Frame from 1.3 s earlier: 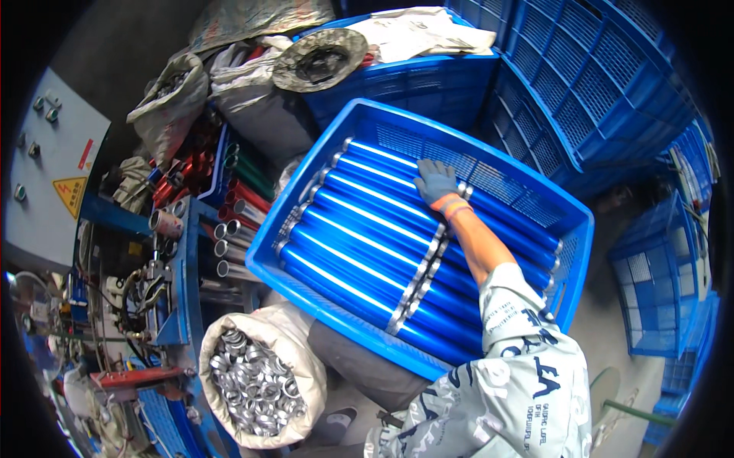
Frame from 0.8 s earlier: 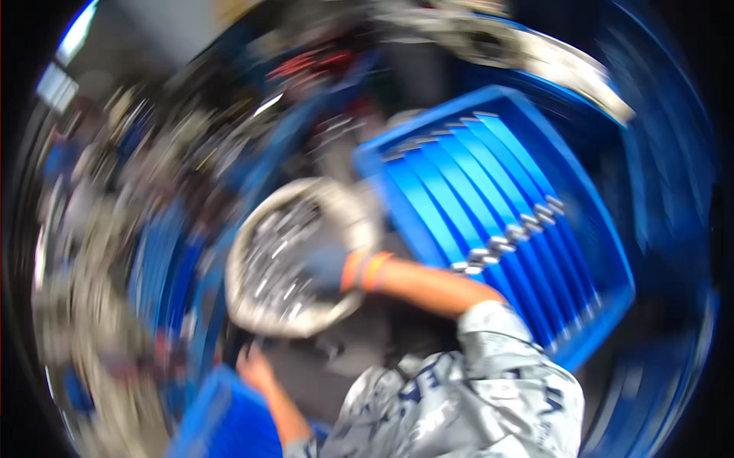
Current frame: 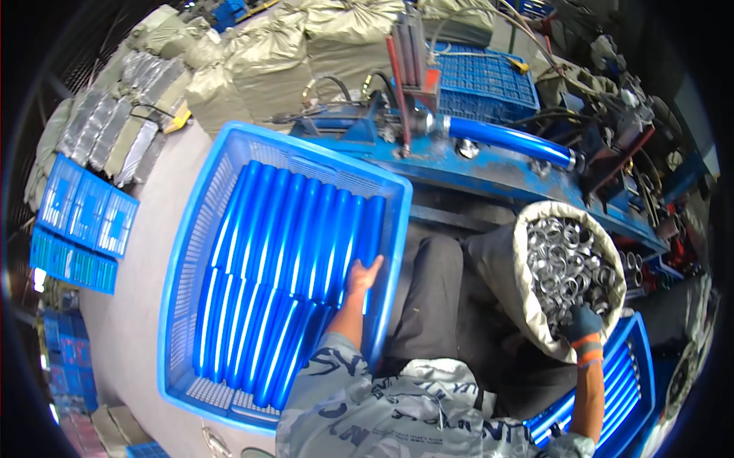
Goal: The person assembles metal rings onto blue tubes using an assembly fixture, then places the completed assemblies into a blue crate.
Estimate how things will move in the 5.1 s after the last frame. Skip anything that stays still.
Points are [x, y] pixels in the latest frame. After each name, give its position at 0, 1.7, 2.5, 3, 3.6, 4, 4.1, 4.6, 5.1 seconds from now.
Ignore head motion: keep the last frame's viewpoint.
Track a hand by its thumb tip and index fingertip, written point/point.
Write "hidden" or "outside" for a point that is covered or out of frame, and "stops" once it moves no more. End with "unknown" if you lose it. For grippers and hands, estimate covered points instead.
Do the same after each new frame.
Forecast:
blue metal tube: [510, 140] [510, 140] [510, 140] [491, 136] [603, 105] [678, 312] [664, 317] [497, 295] [501, 308]
blue metal tube: [369, 246] [527, 265] [502, 254] [444, 216] [516, 177] [511, 139] stops
silver threaded ring: hidden [587, 255] [428, 223] [369, 211] [457, 134] [458, 119] [458, 119] [462, 128] [462, 128]
silver threaded ring: hidden [598, 275] [586, 291] [537, 224] [594, 209] [575, 160] [576, 161] [588, 170] [588, 170]
left hand: [387, 259]/[361, 262] [497, 295]/[502, 264] [499, 255]/[503, 245] [427, 217]/[443, 212] [515, 172]/[510, 165] [522, 132]/[515, 142] [521, 134]/[511, 146] [565, 277]/[573, 244] [571, 334]/[579, 285]
right hand: [568, 327]/[578, 315] [583, 283]/[588, 271] [577, 306]/[590, 274] [540, 159]/[552, 135] [630, 196]/[653, 172] [631, 336]/[645, 320] [623, 342]/[637, 323] [503, 366]/[515, 337] [507, 366]/[533, 346]

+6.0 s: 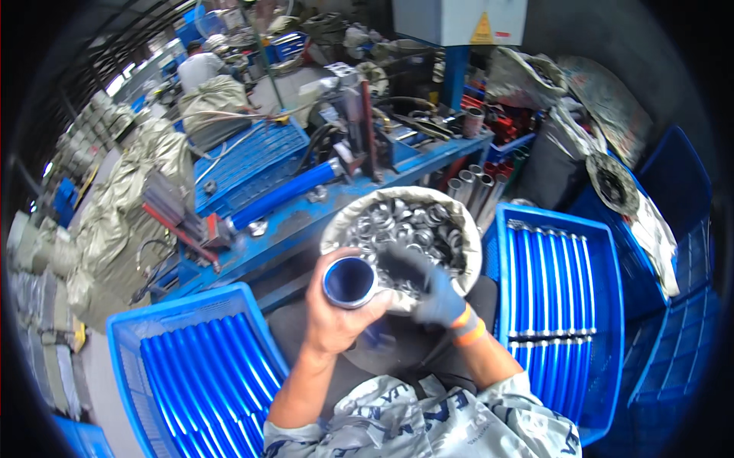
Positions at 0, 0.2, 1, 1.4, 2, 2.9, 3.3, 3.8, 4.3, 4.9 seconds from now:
blue metal tube: [353, 292] [373, 318] [344, 310] [402, 293] [365, 315] [594, 256] [616, 277] [616, 282] [594, 279] [594, 279]
left hand: [393, 295]/[363, 252] [380, 293]/[361, 255] [354, 288]/[328, 257] [378, 320]/[335, 276] [348, 299]/[322, 268] [384, 242]/[375, 227] [343, 272]/[335, 270] [383, 279]/[371, 276] [373, 296]/[363, 286] [186, 399]/[169, 403]
right hand: [407, 307]/[393, 257] [384, 359]/[364, 325] [355, 349]/[354, 295] [409, 345]/[378, 310] [387, 366]/[370, 338] [574, 303]/[598, 285] [608, 304]/[622, 291] [601, 292]/[612, 291] [461, 258]/[462, 233] [425, 267]/[417, 241]

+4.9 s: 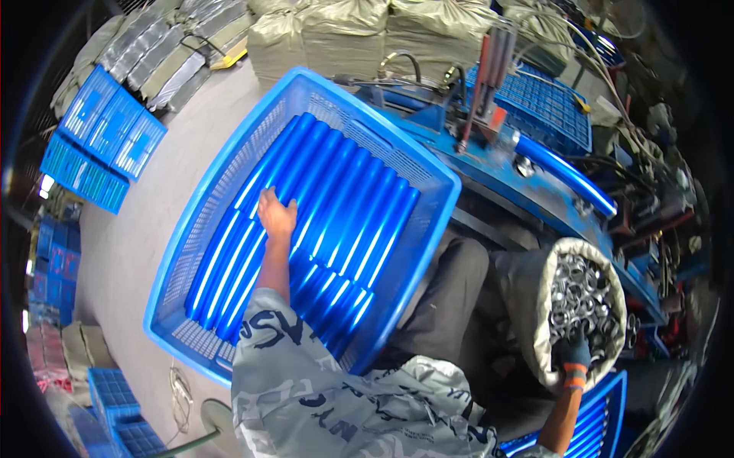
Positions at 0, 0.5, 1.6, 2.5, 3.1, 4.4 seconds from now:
blue metal tube: [289, 177] [281, 163] [596, 339] [566, 332] [586, 333] [555, 255]
silver threaded ring: hidden hidden [593, 358] [585, 350] [496, 238] [431, 211]
silver threaded ring: hidden hidden hidden hidden [578, 357] [562, 268]
left hand: [293, 201]/[271, 187] [306, 193]/[272, 173] [528, 313]/[555, 288] [525, 326]/[557, 307] [527, 279]/[533, 274] [471, 232]/[485, 230]
right hand: [566, 343]/[585, 322] [567, 339]/[573, 332] [597, 376]/[594, 346] [580, 362]/[591, 341] [568, 370]/[589, 341] [604, 222]/[608, 208]

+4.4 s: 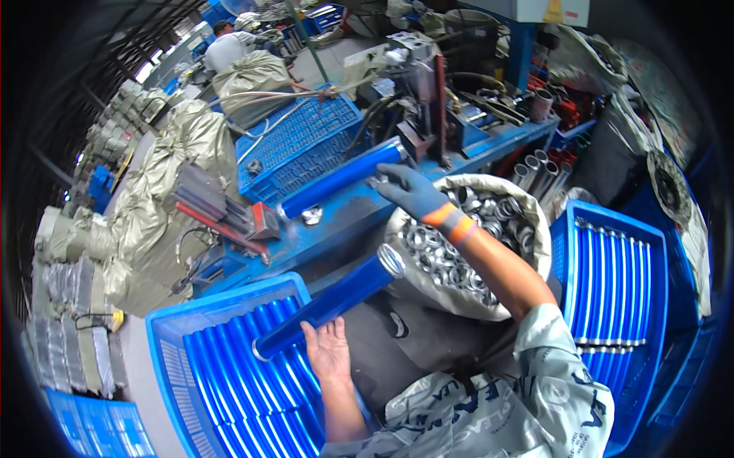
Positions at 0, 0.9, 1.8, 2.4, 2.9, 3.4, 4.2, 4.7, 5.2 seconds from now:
blue metal tube: [341, 179] [551, 151] [606, 257] [660, 393] [642, 404] hidden hidden [626, 397] [626, 397]
blue metal tube: [327, 305] [344, 190] [353, 180] [336, 178] stops
blue metal tube: hidden hidden hidden hidden hidden hidden [258, 351] [406, 327] [402, 333]
silver threaded ring: [282, 213] [574, 59] [627, 157] [678, 343] [647, 358] hidden hidden hidden hidden
silver threaded ring: [400, 150] [505, 264] [559, 361] [601, 423] [615, 448] hidden hidden hidden hidden
silver threaded ring: [260, 350] [271, 229] [288, 210] hidden hidden hidden [277, 212] stops
silver threaded ring: [391, 261] [415, 152] [415, 152] hidden hidden hidden [397, 148] stops
left hand: [295, 332]/[308, 314] [335, 188]/[337, 190] [325, 174]/[334, 176] [360, 190]/[364, 196] [352, 251]/[349, 248] [441, 307]/[436, 300] [292, 359]/[274, 359] [383, 348]/[382, 317] [381, 356]/[383, 324]
right hand: [372, 197]/[373, 176] [511, 223]/[519, 198] [594, 301]/[589, 283] [632, 430]/[653, 424] [626, 421]/[637, 416] [545, 306]/[548, 285] [474, 286]/[474, 260] [507, 282]/[487, 262] [483, 305]/[475, 280]

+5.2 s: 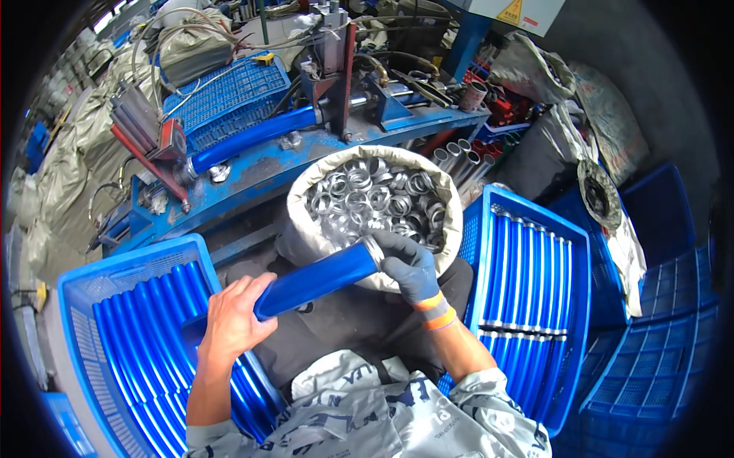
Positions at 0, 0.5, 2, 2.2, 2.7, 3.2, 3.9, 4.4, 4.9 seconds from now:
blue metal tube: [255, 137] [255, 137] [255, 137] [255, 137] [255, 137] [255, 137] [269, 141] [473, 107] [500, 171]
blue metal tube: [292, 290] [279, 263] [248, 279] [261, 274] [261, 271] [244, 267] [213, 269] [264, 167] [255, 139]
silver threaded ring: [190, 167] [190, 167] [190, 167] [190, 167] [190, 167] [190, 167] [212, 165] [525, 23] [544, 96]
silver threaded ring: [318, 113] [318, 113] [318, 113] [318, 113] [318, 113] [318, 113] [339, 119] [375, 176] [425, 263]
silver threaded ring: [373, 252] [327, 216] [158, 310] [169, 301] [167, 303] [153, 297] [145, 317] [183, 185] [191, 161]
silver threaded ring: hidden hidden [344, 240] [347, 235] [354, 241] [336, 239] [279, 223] [347, 142] [320, 117]
left hand: [271, 316]/[272, 278] [263, 309]/[250, 271] [216, 288]/[226, 270] [231, 278]/[240, 261] [234, 278]/[241, 263] [225, 273]/[231, 259] [193, 290]/[203, 276] [252, 166]/[252, 168] [253, 128]/[257, 144]
right hand: [382, 265]/[375, 239] [376, 223]/[374, 200] [343, 253]/[346, 243] [348, 242]/[354, 224] [356, 253]/[347, 231] [338, 254]/[334, 218] [294, 125]/[289, 109] [400, 154]/[412, 135] [442, 213]/[455, 196]

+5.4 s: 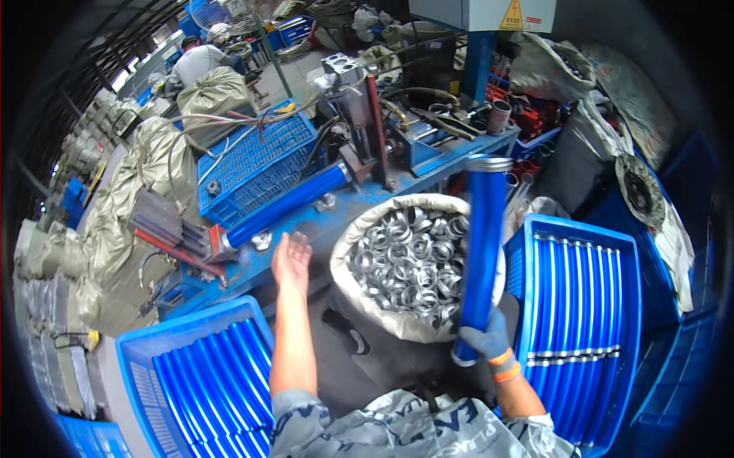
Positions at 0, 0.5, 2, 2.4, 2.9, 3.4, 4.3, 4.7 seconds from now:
blue metal tube: [483, 258] [372, 402] [402, 388] [479, 357] [392, 407] [386, 403] [361, 381] [340, 358]
silver threaded ring: [490, 165] [332, 362] [323, 394] [431, 438] hidden hidden [333, 335] [272, 304]
silver threaded ring: [463, 357] hidden hidden [516, 256] [372, 374] [371, 380] [382, 402] [394, 388]
left hand: [283, 237]/[288, 234] [343, 410]/[309, 301] [350, 391]/[322, 346] [416, 392]/[407, 368] [366, 417]/[358, 365] [348, 386]/[356, 374] [392, 407]/[378, 379] [394, 387]/[392, 374]
right hand: [457, 333]/[463, 303] [413, 419]/[404, 395] [478, 357]/[520, 328] [459, 373]/[455, 340] [406, 414]/[408, 366] [424, 394]/[424, 355] [400, 411]/[400, 380] [401, 389]/[392, 361]

